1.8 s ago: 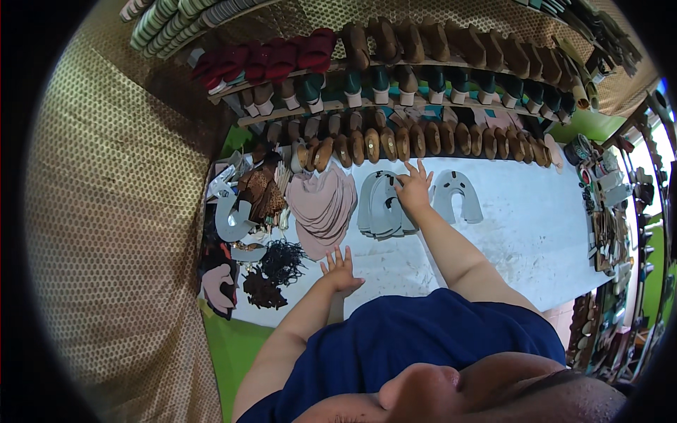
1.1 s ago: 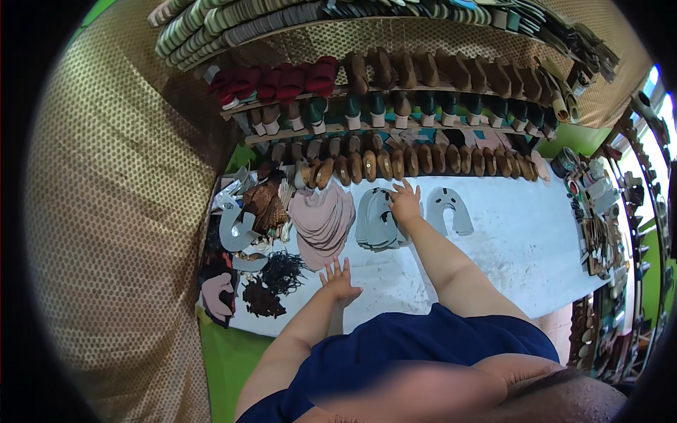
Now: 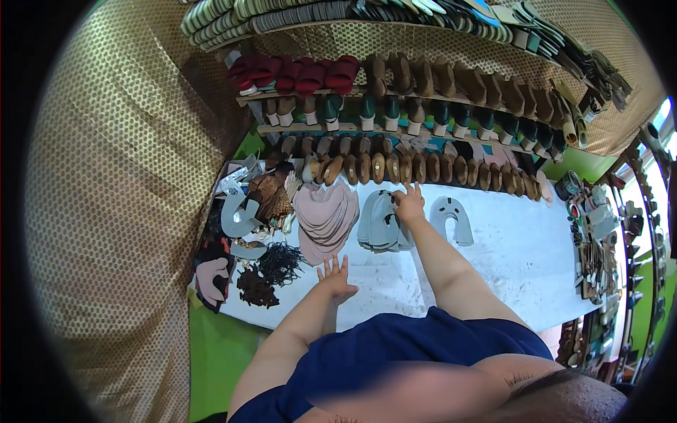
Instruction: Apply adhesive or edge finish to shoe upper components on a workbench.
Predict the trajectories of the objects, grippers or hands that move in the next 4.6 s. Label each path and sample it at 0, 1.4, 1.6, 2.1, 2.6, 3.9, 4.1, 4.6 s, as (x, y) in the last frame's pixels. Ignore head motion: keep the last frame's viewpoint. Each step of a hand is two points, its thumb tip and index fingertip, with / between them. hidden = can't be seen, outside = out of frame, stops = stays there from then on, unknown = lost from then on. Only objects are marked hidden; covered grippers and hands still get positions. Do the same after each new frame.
grey U-shaped shoe upper piece: (389, 202) (403, 263) (389, 297) (319, 293) (321, 289) (324, 289) (322, 289) (317, 289)
right hand: (396, 207)/(394, 196) (416, 258)/(411, 253) (402, 290)/(396, 283) (319, 279)/(316, 267) (324, 314)/(319, 289) (339, 303)/(340, 279) (335, 303)/(335, 280) (295, 302)/(296, 296)

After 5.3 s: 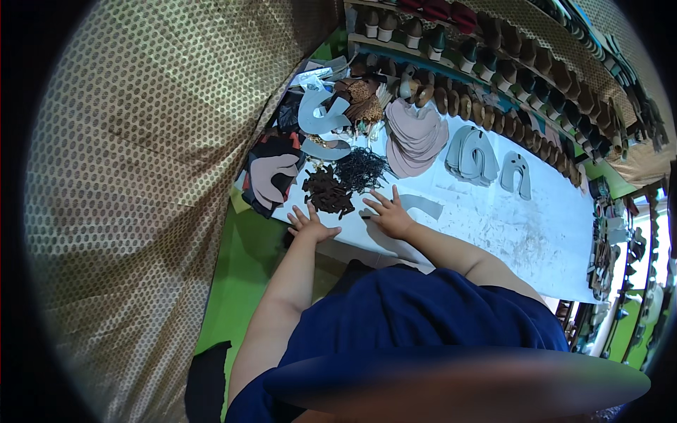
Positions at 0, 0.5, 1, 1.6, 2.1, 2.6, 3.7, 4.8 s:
grey U-shaped shoe upper piece: (381, 215) (388, 214) (394, 209) (392, 209) (396, 207) stops
right hand: (376, 221)/(372, 217) (370, 223)/(369, 220) (409, 204)/(408, 200) (405, 208)/(405, 201) (413, 214)/(405, 207) (413, 218)/(402, 208) stops

